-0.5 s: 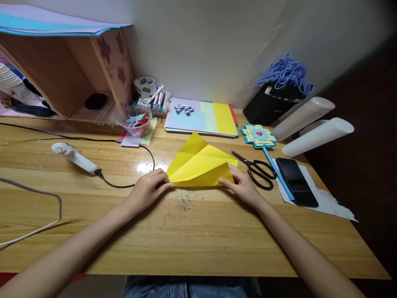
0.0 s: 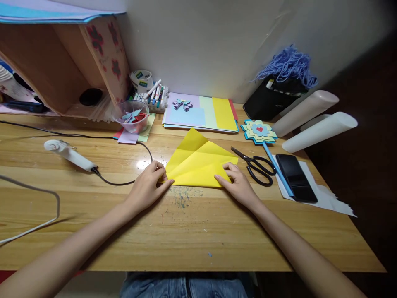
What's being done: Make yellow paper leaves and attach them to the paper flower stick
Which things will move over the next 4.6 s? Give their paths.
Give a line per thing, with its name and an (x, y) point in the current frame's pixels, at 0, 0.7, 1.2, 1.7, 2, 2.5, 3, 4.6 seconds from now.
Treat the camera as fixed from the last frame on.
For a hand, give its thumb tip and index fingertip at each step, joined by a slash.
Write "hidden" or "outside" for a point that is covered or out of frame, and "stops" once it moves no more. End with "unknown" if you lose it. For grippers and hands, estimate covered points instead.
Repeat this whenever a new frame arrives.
left hand: (171, 181)/(165, 183) (168, 179)/(161, 183) (159, 180)/(163, 177) (170, 194)/(185, 184) (170, 197)/(188, 187) (169, 196)/(186, 186) (159, 196)/(174, 187) (171, 178)/(171, 183)
right hand: (217, 176)/(222, 182) (218, 176)/(219, 178) (219, 177)/(219, 168) (203, 188)/(189, 183) (202, 188)/(190, 184) (207, 193)/(191, 190) (240, 196)/(226, 191) (252, 195)/(243, 199)

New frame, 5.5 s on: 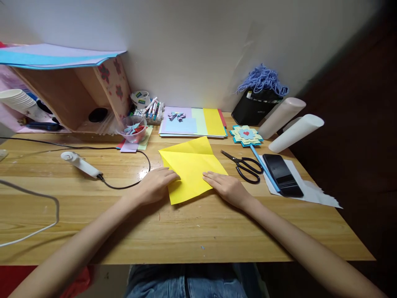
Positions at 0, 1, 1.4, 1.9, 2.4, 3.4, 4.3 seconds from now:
yellow paper sheet: (192, 169) (194, 161) stops
left hand: (169, 183)/(181, 181) (182, 169)/(175, 173) (182, 170)/(174, 173) (181, 170)/(177, 159) (190, 181)/(208, 178) (175, 177)/(189, 173) (165, 175)/(182, 167)
right hand: (214, 183)/(203, 179) (215, 178)/(223, 183) (214, 178)/(224, 183) (223, 181)/(228, 181) (222, 188)/(209, 183) (222, 187)/(211, 181) (214, 188)/(206, 188)

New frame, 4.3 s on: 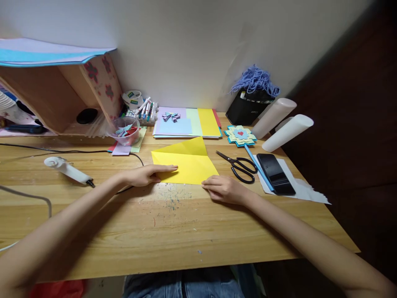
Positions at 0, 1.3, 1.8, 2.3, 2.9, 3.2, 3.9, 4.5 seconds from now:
yellow paper sheet: (186, 162) (183, 160) (186, 163) (181, 174) (198, 154) (202, 147) (188, 134) (170, 122)
black scissors: (238, 166) (238, 166) (238, 166) (238, 166) hidden hidden (229, 165) (203, 186)
right hand: (210, 191)/(202, 191) (196, 184)/(197, 174) (190, 188)/(179, 180) (201, 160)/(207, 146) (230, 157)/(231, 149) (236, 152)/(237, 148) (232, 169)/(233, 163) (209, 178)/(194, 188)

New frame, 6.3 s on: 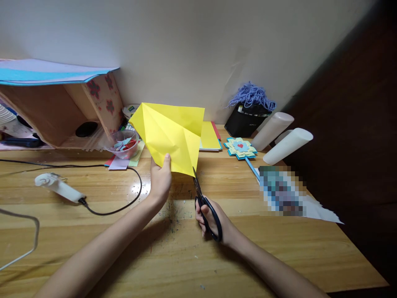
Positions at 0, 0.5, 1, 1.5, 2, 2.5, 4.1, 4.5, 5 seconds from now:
yellow paper sheet: (171, 136) (172, 136) (168, 139) (170, 140) (172, 142) (174, 144) (180, 150) stops
black scissors: (205, 209) (204, 206) (198, 195) (198, 197) (199, 195) (200, 194) hidden (205, 194) (205, 194)
left hand: (169, 153)/(166, 145) (170, 154)/(168, 149) (166, 152)/(166, 148) (168, 153)/(169, 150) (169, 154)/(169, 150) (171, 156)/(172, 153) (176, 161)/(176, 155) stops
right hand: (201, 206)/(198, 211) (203, 203)/(196, 208) (194, 190)/(192, 198) (196, 191)/(191, 200) (197, 191)/(193, 200) (199, 188)/(193, 199) unknown

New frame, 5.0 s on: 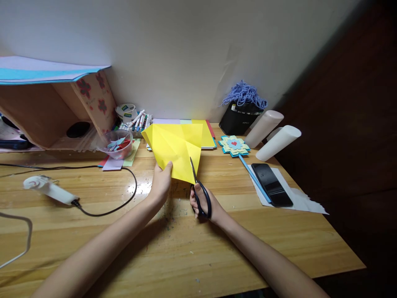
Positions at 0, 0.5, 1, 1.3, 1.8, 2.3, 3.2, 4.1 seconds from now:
yellow paper sheet: (176, 150) (178, 152) (180, 154) (182, 155) (182, 154) (186, 157) (188, 160) (190, 161)
black scissors: (199, 191) (199, 191) (200, 190) (201, 191) (202, 188) (204, 187) (206, 185) (207, 184)
left hand: (172, 162)/(172, 155) (173, 163)/(173, 157) (175, 164)/(176, 159) (175, 165)/(175, 158) (177, 167)/(177, 161) (179, 168)/(180, 162) (181, 170)/(183, 166) (183, 172)/(184, 168)
right hand: (196, 183)/(191, 194) (197, 181)/(190, 195) (195, 181)/(192, 193) (199, 180)/(191, 194) (197, 180)/(192, 189) (202, 178)/(194, 190) (203, 176)/(192, 186) (204, 176)/(192, 185)

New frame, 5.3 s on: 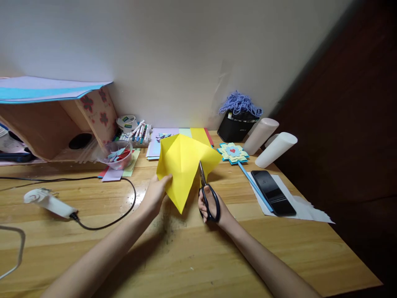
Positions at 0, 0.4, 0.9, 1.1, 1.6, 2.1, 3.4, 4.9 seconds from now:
yellow paper sheet: (184, 167) (177, 162) (181, 167) (182, 168) (183, 167) (182, 166) (182, 171) (183, 172)
left hand: (174, 176)/(174, 171) (162, 168)/(164, 162) (168, 172)/(169, 167) (168, 172)/(169, 167) (168, 173)/(170, 170) (168, 173)/(170, 170) (173, 177)/(174, 174) (173, 177)/(175, 175)

